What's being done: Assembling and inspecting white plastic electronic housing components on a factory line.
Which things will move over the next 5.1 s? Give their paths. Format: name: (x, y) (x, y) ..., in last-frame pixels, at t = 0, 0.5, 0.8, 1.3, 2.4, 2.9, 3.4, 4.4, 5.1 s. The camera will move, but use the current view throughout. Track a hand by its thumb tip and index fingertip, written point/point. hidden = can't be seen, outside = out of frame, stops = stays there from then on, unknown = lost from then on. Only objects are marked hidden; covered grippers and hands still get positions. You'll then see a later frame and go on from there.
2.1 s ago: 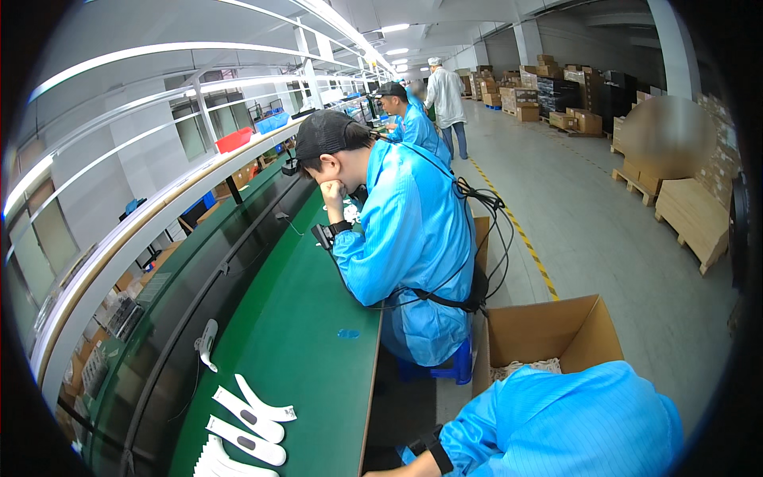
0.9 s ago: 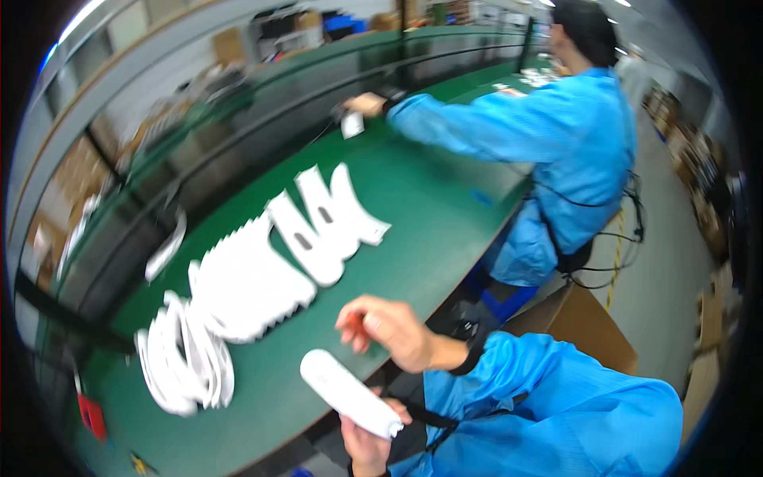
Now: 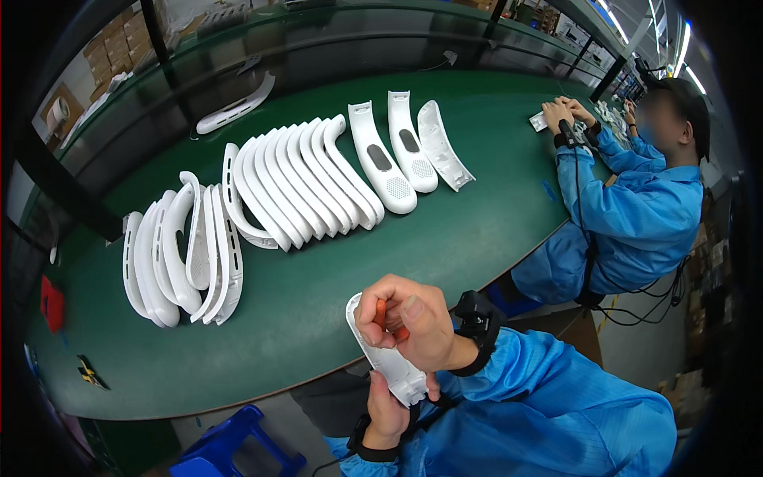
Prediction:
white housing shell with perforated end: (386, 358) (385, 359) (384, 358) (393, 364) (388, 348) (390, 347) (389, 344) (433, 349) (429, 339)
orange-handled cutters: (387, 322) (385, 326) (379, 324) (360, 316) (403, 313) (413, 311) (414, 317) (477, 337) (465, 331)
left hand: (365, 369)/(422, 356) (365, 371)/(420, 358) (366, 370)/(420, 358) (358, 358)/(415, 348) (364, 362)/(409, 346) (376, 368)/(402, 340) (385, 369)/(411, 344) (432, 390)/(402, 353) (438, 380)/(410, 346)
right hand: (412, 300)/(366, 319) (413, 304)/(366, 320) (395, 322)/(363, 329) (372, 309)/(343, 312) (423, 299)/(388, 294) (438, 285)/(406, 283) (429, 310)/(406, 294) (451, 378)/(414, 311) (433, 356)/(408, 312)

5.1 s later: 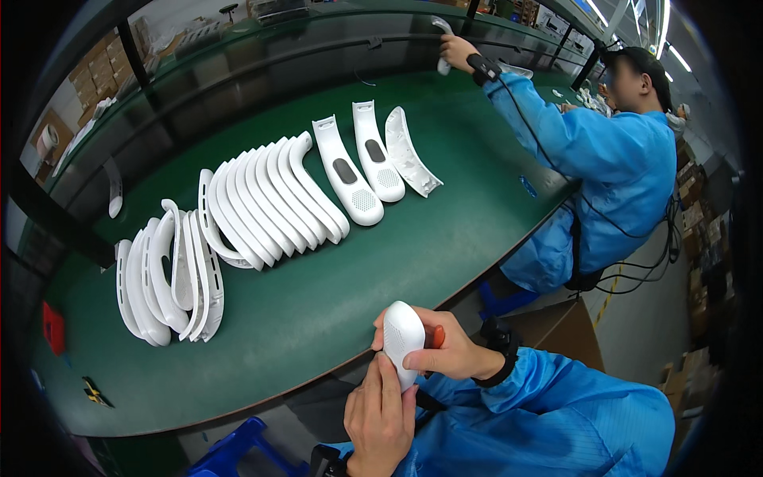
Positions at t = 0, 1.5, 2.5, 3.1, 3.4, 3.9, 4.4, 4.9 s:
white housing shell with perforated end: (402, 346) (371, 347) (376, 349) (386, 344) stops
orange-handled cutters: (436, 337) (406, 325) (394, 302) (394, 299) (398, 292) (403, 297) stops
left hand: (416, 386)/(383, 354) (354, 379)/(376, 354) (355, 367)/(391, 351) (362, 358)/(413, 341) (366, 357)/(409, 334) (363, 356)/(411, 339) (366, 358)/(406, 335) (365, 358)/(414, 343)
right hand: (405, 363)/(380, 321) (381, 345)/(381, 328) (426, 275)/(365, 290) (418, 280)/(371, 288) (426, 270)/(380, 281) (436, 277)/(390, 289) stops

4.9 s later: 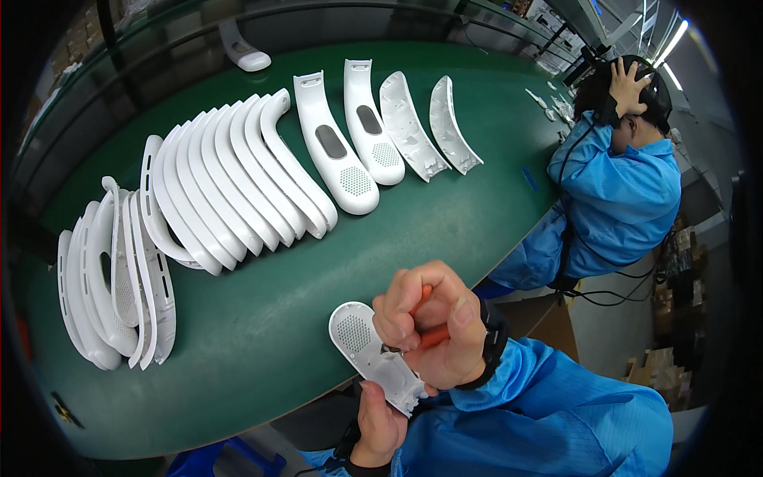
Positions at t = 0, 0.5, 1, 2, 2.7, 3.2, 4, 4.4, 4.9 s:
white housing shell with perforated end: (376, 359) (374, 361) (374, 360) (340, 365) (341, 343) (336, 348) (345, 378) (346, 382) (353, 379)
orange-handled cutters: (426, 322) (418, 335) (416, 299) (367, 27) (423, 40) (508, 93) (498, 130) (498, 133) (408, 169)
white housing with oval window and grille: (243, 48) (243, 48) (243, 48) (338, 3) (399, 28) (512, 79) (573, 92) stops
curved white plastic shell: (449, 126) (449, 126) (449, 126) (449, 126) (449, 126) (449, 126) (531, 113) (546, 113) (655, 106)
left hand: (353, 380)/(407, 356) (358, 382)/(393, 346) (349, 381)/(413, 359) (361, 414)/(373, 390) (354, 398)/(369, 386) (345, 401)/(361, 380) (358, 425)/(368, 404) (357, 427)/(369, 405) (363, 423)/(375, 404)
right hand: (472, 299)/(401, 304) (462, 337)/(391, 326) (461, 253)/(401, 276) (358, 35)/(366, 27) (412, 53)/(418, 45) (506, 98)/(499, 98) (490, 137)/(497, 133) (499, 135)/(509, 136) (402, 169)/(408, 150)

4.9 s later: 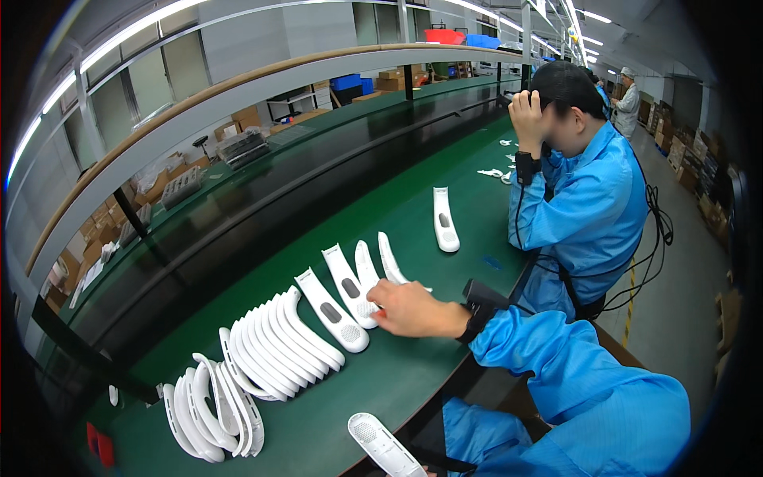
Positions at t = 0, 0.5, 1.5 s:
orange-handled cutters: (381, 312) (375, 320) (353, 343)
curved white plastic shell: (366, 270) (372, 271) (377, 281)
right hand: (377, 315)/(377, 301) (372, 322)/(379, 304) (354, 345)/(360, 328)

